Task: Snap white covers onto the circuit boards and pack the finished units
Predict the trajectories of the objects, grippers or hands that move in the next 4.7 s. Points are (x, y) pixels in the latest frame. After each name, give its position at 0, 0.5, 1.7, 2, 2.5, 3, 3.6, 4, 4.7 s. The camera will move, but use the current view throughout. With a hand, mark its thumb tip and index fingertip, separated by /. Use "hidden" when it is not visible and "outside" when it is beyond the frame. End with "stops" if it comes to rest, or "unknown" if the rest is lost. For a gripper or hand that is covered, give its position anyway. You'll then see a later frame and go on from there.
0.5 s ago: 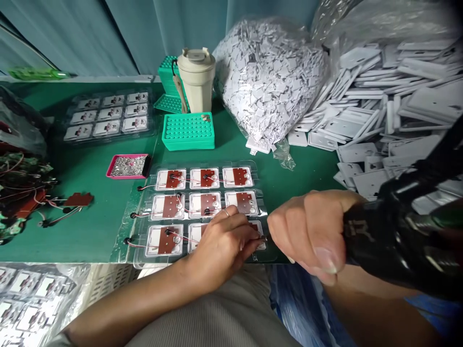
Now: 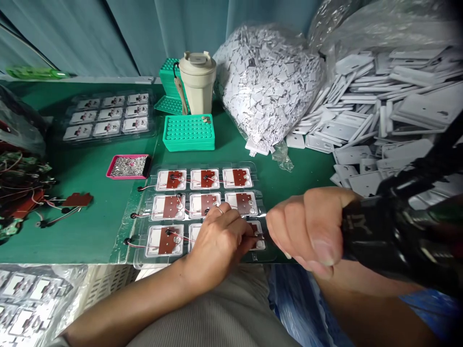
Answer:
blue and black electric screwdriver: (345, 229) (339, 229) (209, 95) stops
white plastic cover: hidden hidden hidden hidden (310, 171) (311, 185) (312, 185) (323, 191) (298, 219)
small bunch of white plastic covers: hidden hidden hidden (342, 128) (299, 164) stops
left hand: (255, 235)/(248, 240) (265, 245)/(250, 234) (212, 240)/(219, 241) (228, 226)/(235, 230) (246, 219)/(249, 216) (264, 245)/(263, 247) (258, 256)/(266, 248) (260, 248)/(264, 246) (251, 246)/(259, 242)

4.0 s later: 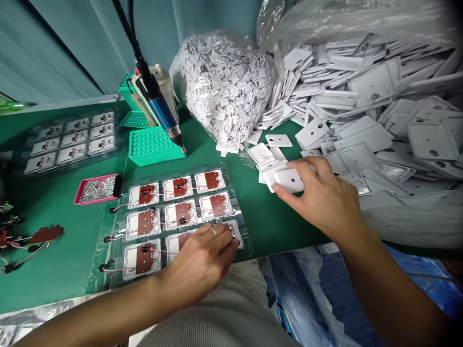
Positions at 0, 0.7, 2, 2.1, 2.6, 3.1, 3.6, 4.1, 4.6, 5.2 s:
white plastic cover: (287, 180) (272, 211) (220, 237) (217, 240) (221, 232) (222, 231) (222, 240) stops
left hand: (233, 248)/(240, 244) (223, 247)/(232, 242) (206, 251)/(214, 246) (209, 253)/(215, 246) (206, 241)/(212, 238) (207, 237)/(214, 234) (207, 248)/(216, 236) (213, 241)/(213, 248) (188, 223)/(194, 214) (198, 199)/(203, 196)
right hand: (279, 187)/(291, 168) (280, 221)/(269, 207) (231, 238)/(224, 240) (229, 240)/(222, 240) (242, 234)/(225, 232) (238, 232)/(226, 229) (232, 244)/(230, 242) (230, 237)/(232, 235) (233, 229)/(224, 222) (274, 187)/(272, 169)

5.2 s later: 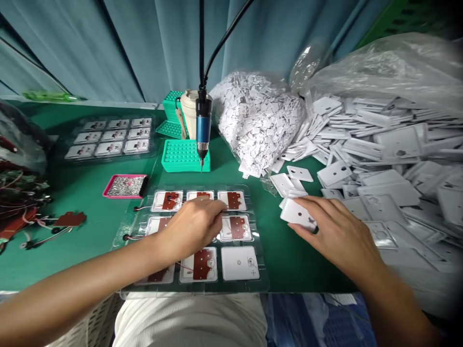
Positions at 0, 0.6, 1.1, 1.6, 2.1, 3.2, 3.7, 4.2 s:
white plastic cover: (300, 215) (277, 230) (282, 230) (270, 231) (233, 227) (237, 218) (233, 232) (238, 234)
left hand: (223, 217)/(226, 214) (246, 228)/(238, 234) (245, 240)/(241, 241) (222, 231)/(228, 220) (213, 232)/(217, 224) (227, 219)/(229, 219) (226, 233)/(235, 225) (230, 229)/(228, 228)
right hand: (295, 219)/(294, 201) (273, 237)/(272, 215) (275, 236)/(280, 214) (266, 242)/(266, 223) (235, 236)/(230, 230) (251, 221)/(245, 215) (242, 239)/(244, 235) (249, 235)/(245, 226)

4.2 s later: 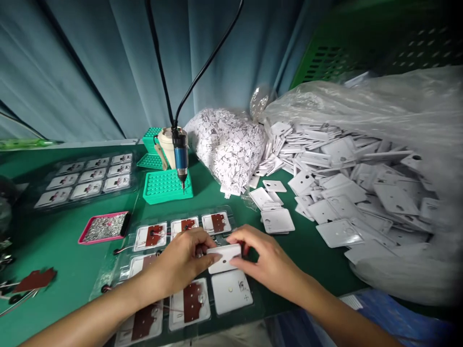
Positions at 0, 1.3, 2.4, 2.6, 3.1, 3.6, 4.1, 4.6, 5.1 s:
white plastic cover: (277, 220) (277, 220) (275, 221) (274, 215) (265, 227) (267, 242) (261, 257) stops
left hand: (215, 253)/(214, 253) (213, 259)/(215, 260) (195, 224)/(192, 226) (203, 213)/(203, 216) (220, 219)/(220, 223) (223, 221)/(227, 223) (225, 225)/(231, 208) (220, 223)/(219, 227) (221, 223)/(217, 230)
right hand: (234, 256)/(229, 247) (227, 257)/(225, 257) (271, 226)/(267, 211) (269, 223)/(266, 205) (262, 236)/(259, 212) (268, 245)/(271, 243) (236, 225)/(231, 229) (229, 227)/(228, 232) (227, 227)/(227, 231)

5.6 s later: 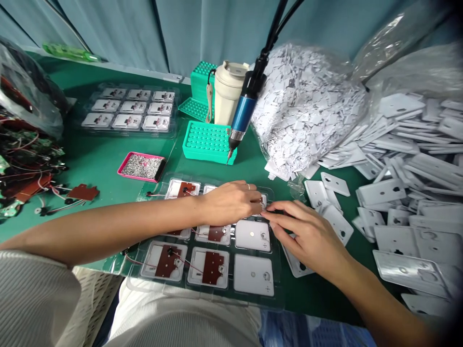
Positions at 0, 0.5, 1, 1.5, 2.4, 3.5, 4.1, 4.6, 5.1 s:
white plastic cover: (298, 262) (298, 262) (298, 262) (298, 262) (299, 253) (251, 203) (253, 200) (260, 200) (254, 202)
left hand: (255, 209)/(253, 211) (255, 208)/(251, 211) (252, 207)/(252, 212) (253, 208)/(252, 212) (246, 211)/(255, 199) (234, 208)/(235, 201) (243, 199)/(241, 202) (257, 202)/(256, 198) (248, 202)/(252, 199)
right hand: (272, 222)/(263, 215) (269, 212)/(270, 215) (263, 211)/(267, 215) (265, 212)/(269, 217) (302, 262)/(303, 250) (261, 211)/(250, 201) (262, 204)/(255, 200) (272, 203)/(264, 197) (270, 208)/(263, 200)

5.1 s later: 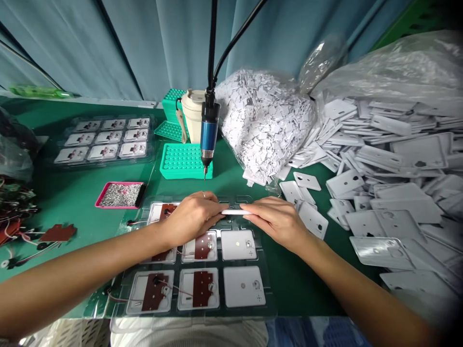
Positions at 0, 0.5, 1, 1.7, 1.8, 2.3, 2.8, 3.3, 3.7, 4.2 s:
white plastic cover: (313, 221) (313, 221) (313, 221) (312, 220) (312, 221) (317, 222) (324, 223) (279, 236) (276, 239) (271, 244)
left hand: (227, 214)/(232, 210) (225, 218)/(238, 205) (230, 220)/(231, 223) (230, 223)/(228, 213) (221, 217)/(221, 205) (164, 241)/(176, 225) (180, 230)/(166, 232) (181, 231)/(166, 240) (203, 232)/(199, 244) (208, 246)/(221, 216)
right hand: (248, 215)/(241, 210) (244, 228)/(240, 215) (249, 219)/(253, 221) (312, 228)/(316, 214) (309, 233)/(314, 216) unknown

